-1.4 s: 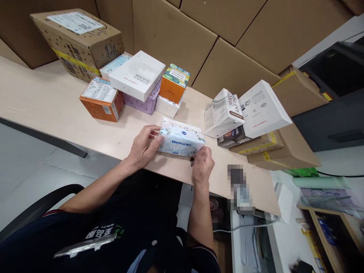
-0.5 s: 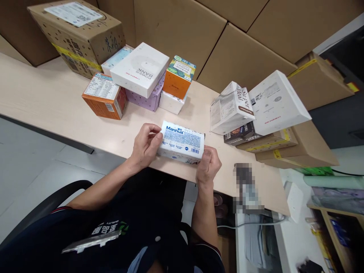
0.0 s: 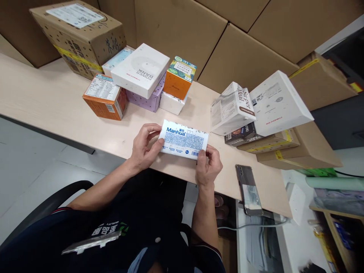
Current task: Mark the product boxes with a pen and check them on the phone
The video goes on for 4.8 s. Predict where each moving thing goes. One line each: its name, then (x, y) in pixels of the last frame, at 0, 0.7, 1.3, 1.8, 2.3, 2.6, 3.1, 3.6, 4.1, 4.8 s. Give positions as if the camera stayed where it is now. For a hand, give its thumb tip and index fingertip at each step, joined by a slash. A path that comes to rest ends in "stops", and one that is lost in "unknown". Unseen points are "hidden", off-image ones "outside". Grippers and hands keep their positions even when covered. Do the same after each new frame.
floral Manhua tissue pack: (184, 140) (184, 141) (185, 142) (191, 142) (188, 141) (188, 140) (188, 141) (192, 141) stops
black and clear pen: hidden hidden (210, 136) (245, 151) (214, 142) (211, 142) (209, 141) (231, 154) (202, 159) (203, 161)
left hand: (162, 140)/(161, 130) (159, 148)/(163, 132) (171, 151)/(180, 144) (181, 152)/(190, 146) (182, 151)/(186, 143) (182, 151)/(185, 143) (181, 151)/(187, 143) (179, 148)/(185, 141) stops
right hand: (201, 151)/(200, 150) (207, 153)/(204, 149) (203, 150)/(203, 143) (247, 148)/(245, 149) (205, 132)/(203, 137) (200, 132)/(199, 138) (198, 133)/(197, 139) (227, 148)/(227, 142) (208, 156)/(205, 145) (237, 180)/(248, 174)

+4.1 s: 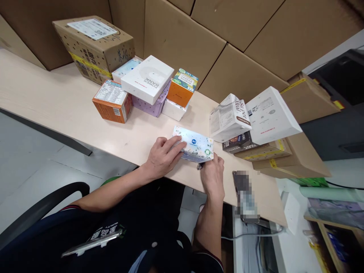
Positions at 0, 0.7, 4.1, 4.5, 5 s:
floral Manhua tissue pack: (193, 145) (194, 144) (193, 145) (193, 144) (186, 138)
smartphone in a clear case: (246, 196) (243, 193) (242, 195) (240, 189) (241, 188)
left hand: (181, 151)/(187, 144) (181, 151)/(188, 143) (179, 153)/(187, 145) (181, 153)/(187, 137) (171, 147)/(177, 132)
right hand: (207, 161)/(204, 151) (234, 187)/(245, 181) (242, 191)/(246, 179) (233, 189)/(241, 180) (235, 188)/(244, 180)

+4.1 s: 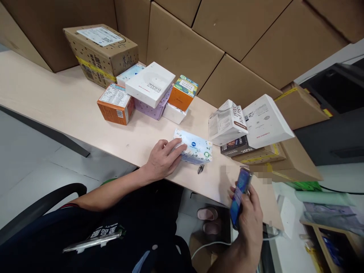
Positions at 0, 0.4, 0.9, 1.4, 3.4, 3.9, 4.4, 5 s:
floral Manhua tissue pack: (193, 147) (193, 146) (186, 141) (181, 125) (188, 119) stops
white Super Meal box: (227, 123) (227, 123) (227, 123) (227, 123) (185, 143) (186, 152) (177, 157) (177, 158)
left hand: (179, 155)/(187, 147) (181, 155)/(187, 140) (171, 149)/(178, 134) (167, 131)/(171, 124) (151, 128)/(162, 122) (161, 130)/(167, 125) (162, 132)/(163, 131) (162, 132)/(164, 129)
right hand: (239, 193)/(243, 182) (231, 191)/(238, 183) (232, 190)/(241, 183) (224, 172)/(229, 164) (202, 165)/(211, 149) (208, 165)/(213, 148) (205, 164)/(201, 154) (187, 187)/(204, 175)

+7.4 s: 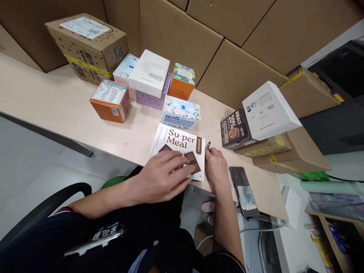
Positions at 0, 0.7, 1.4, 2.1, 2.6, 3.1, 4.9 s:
black and clear pen: (208, 147) (222, 150) (218, 147) (229, 156) (209, 157) (209, 167) (209, 167)
white Super Meal box: (178, 152) (176, 150) (176, 149) (176, 149) (177, 151) (177, 151) (181, 145)
left hand: (187, 177)/(194, 168) (192, 176)/(196, 156) (191, 175)/(195, 155) (192, 176)/(195, 156) (158, 136)/(155, 127) (160, 135)/(158, 143) (162, 135)/(161, 119)
right hand: (206, 156)/(202, 154) (208, 142)/(206, 144) (203, 141)/(201, 145) (216, 145)/(213, 144) (212, 163)/(205, 149) (209, 161)/(204, 151) unknown

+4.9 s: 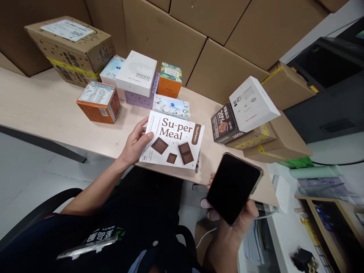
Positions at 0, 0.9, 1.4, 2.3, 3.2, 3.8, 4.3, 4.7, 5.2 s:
smartphone in a clear case: hidden (179, 162) (180, 160) hidden (229, 177) (237, 183) stops
white Super Meal box: (172, 141) (163, 139) (162, 138) (170, 141) (158, 111) (198, 97) (218, 90) (207, 93) (202, 96)
left hand: (153, 132)/(151, 118) (153, 133)/(152, 118) (153, 134)/(153, 118) (153, 133)/(152, 119) (128, 139)/(108, 96) unknown

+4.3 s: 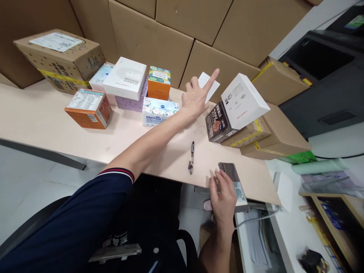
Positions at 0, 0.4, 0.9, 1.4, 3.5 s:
white Super Meal box: (205, 89) (195, 93) (183, 96) stops
flat white box with red logo: (243, 102) (243, 102) (242, 100) (167, 146) (167, 140)
left hand: (214, 104)/(213, 74) (195, 112)/(196, 90) (196, 122)/(200, 110) (122, 123)/(136, 123) (147, 144)/(139, 120)
right hand: (212, 180)/(213, 172) (223, 169)/(224, 160) (242, 111)/(272, 103) (189, 166)/(202, 146) (184, 158)/(184, 160)

